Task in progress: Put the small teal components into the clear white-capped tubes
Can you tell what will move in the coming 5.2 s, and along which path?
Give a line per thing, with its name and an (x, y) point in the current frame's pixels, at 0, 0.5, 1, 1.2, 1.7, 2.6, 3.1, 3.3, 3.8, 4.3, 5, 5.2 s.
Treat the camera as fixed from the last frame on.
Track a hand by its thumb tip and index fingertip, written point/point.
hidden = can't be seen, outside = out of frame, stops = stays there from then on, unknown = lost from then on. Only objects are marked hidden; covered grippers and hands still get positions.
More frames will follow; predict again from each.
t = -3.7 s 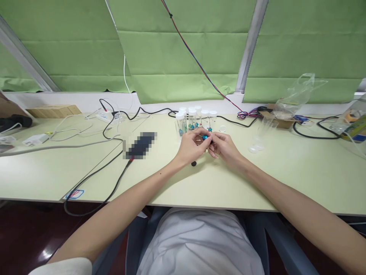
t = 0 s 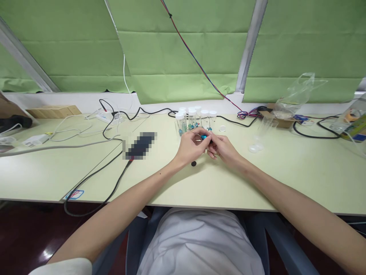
small teal component with metal stem: (204, 137) (205, 137) (204, 138) (205, 137) (204, 137) (199, 133) stops
small black fitting: hidden hidden hidden (213, 144) (212, 142) (207, 138) stops
left hand: (214, 137)/(211, 138) (214, 137)/(211, 139) (214, 138)/(211, 140) (215, 137)/(212, 138) (216, 136)/(211, 138) (211, 131)/(204, 134) stops

